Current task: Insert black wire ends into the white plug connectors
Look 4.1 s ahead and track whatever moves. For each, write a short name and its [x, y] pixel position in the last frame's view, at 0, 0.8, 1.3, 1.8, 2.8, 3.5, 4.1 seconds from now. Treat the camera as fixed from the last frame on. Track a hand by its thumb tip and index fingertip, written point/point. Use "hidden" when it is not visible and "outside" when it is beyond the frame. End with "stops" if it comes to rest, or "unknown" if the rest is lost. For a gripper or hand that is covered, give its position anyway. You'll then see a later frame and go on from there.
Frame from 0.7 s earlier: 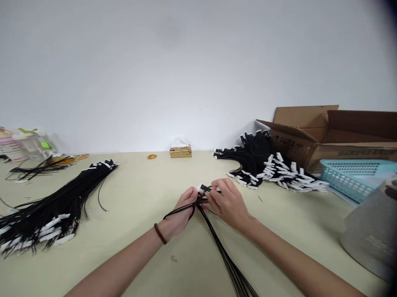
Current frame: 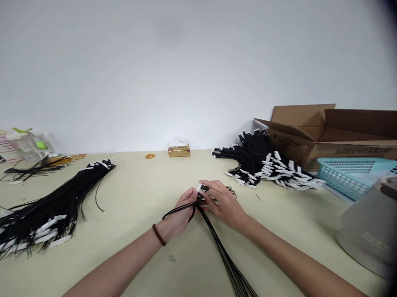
black wire bundle with white connector: [198, 203] [197, 201] [191, 196] [193, 198] [196, 198] [198, 202] [199, 203]
left hand: [203, 192]/[202, 195] [199, 193]/[198, 194] [194, 187]/[194, 188] [194, 185]/[197, 190] [195, 186]/[199, 193] [197, 186]/[198, 195] [198, 188]/[198, 198]
right hand: [207, 196]/[206, 201] [203, 207]/[200, 213] [224, 176]/[218, 179] [220, 184]/[217, 186] [210, 195]/[210, 200] stops

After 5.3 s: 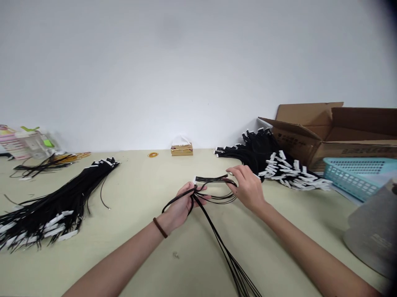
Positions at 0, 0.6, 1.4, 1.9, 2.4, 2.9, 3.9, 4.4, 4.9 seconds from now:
black wire bundle with white connector: [197, 194] [197, 193] [201, 196] [194, 194] [193, 194] [195, 194] [198, 198] [203, 200] [203, 200]
left hand: [197, 183]/[199, 188] [198, 185]/[199, 187] [202, 189]/[202, 191] [196, 185]/[194, 186] [194, 186]/[191, 188] [196, 185]/[198, 188] [199, 185]/[201, 191] [204, 187]/[201, 198] [204, 189]/[204, 197]
right hand: [227, 177]/[227, 173] [214, 196]/[208, 197] [209, 202]/[203, 201] [212, 187]/[207, 189] [251, 161]/[247, 163] [212, 191]/[209, 191] [215, 190]/[215, 195] [213, 193]/[213, 200] [214, 193]/[213, 200]

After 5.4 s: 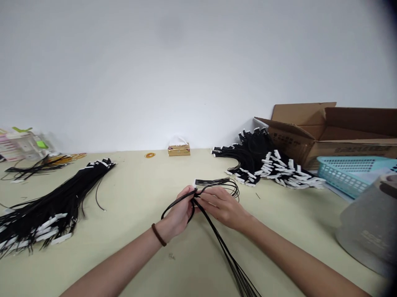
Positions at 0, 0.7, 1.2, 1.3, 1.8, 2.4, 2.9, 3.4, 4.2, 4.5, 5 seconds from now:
left hand: [199, 188]/[196, 193] [204, 195]/[198, 197] [204, 195]/[198, 198] [203, 194]/[197, 197] [193, 186]/[192, 188] [193, 184]/[196, 189] [194, 184]/[199, 189] [195, 184]/[199, 189] stops
right hand: [205, 203]/[198, 203] [200, 209]/[202, 209] [201, 208]/[200, 208] [201, 206]/[197, 205] [234, 167]/[229, 172] [211, 189]/[210, 194] [211, 191]/[213, 198] [211, 192]/[211, 199] [211, 193]/[212, 202] [212, 191]/[214, 202] [208, 192]/[208, 199]

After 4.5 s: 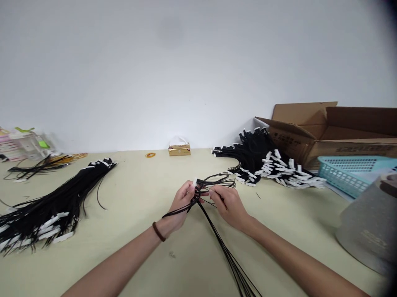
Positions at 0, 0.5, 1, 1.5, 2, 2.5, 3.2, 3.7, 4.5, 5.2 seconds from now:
left hand: [197, 184]/[200, 192] [198, 185]/[202, 193] [198, 185]/[201, 193] [196, 186]/[194, 188] [197, 187]/[196, 189] [199, 189]/[197, 190] [200, 190]/[200, 191] [195, 185]/[195, 186] [194, 185]/[194, 186] [196, 185]/[199, 188]
right hand: [212, 191]/[214, 201] [209, 192]/[208, 199] [209, 191]/[207, 196] [224, 178]/[219, 169] [226, 178]/[221, 172] [204, 201]/[201, 203] [207, 202]/[202, 203] [209, 192]/[201, 192] [214, 188]/[208, 189] [212, 189]/[210, 191]

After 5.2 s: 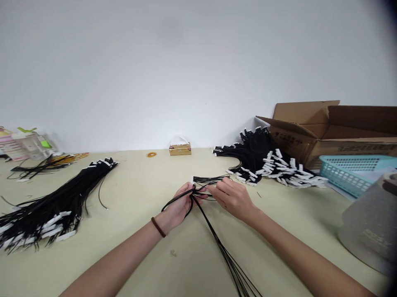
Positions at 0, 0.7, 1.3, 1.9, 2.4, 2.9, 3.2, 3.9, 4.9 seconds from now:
left hand: [196, 185]/[200, 188] [196, 184]/[200, 188] [196, 187]/[201, 190] [203, 189]/[202, 197] [204, 190]/[201, 198] [198, 187]/[197, 188] stops
right hand: [213, 189]/[211, 191] [213, 189]/[212, 193] [213, 189]/[213, 195] [211, 191]/[213, 197] [211, 191]/[212, 198] [207, 197]/[201, 195] [202, 204]/[197, 203] stops

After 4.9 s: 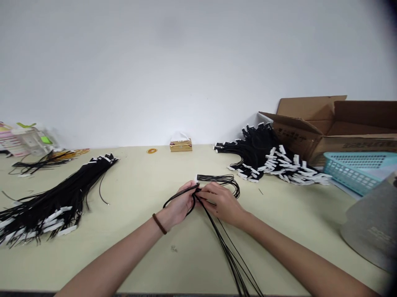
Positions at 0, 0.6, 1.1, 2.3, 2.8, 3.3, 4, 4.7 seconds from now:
left hand: [200, 186]/[197, 187] [200, 187]/[196, 191] [201, 187]/[196, 191] [197, 183]/[195, 185] [196, 182]/[196, 185] stops
right hand: [202, 199]/[197, 198] [200, 201]/[200, 201] [200, 200]/[200, 201] [243, 160]/[239, 169] [214, 184]/[214, 189] [212, 188]/[214, 196] stops

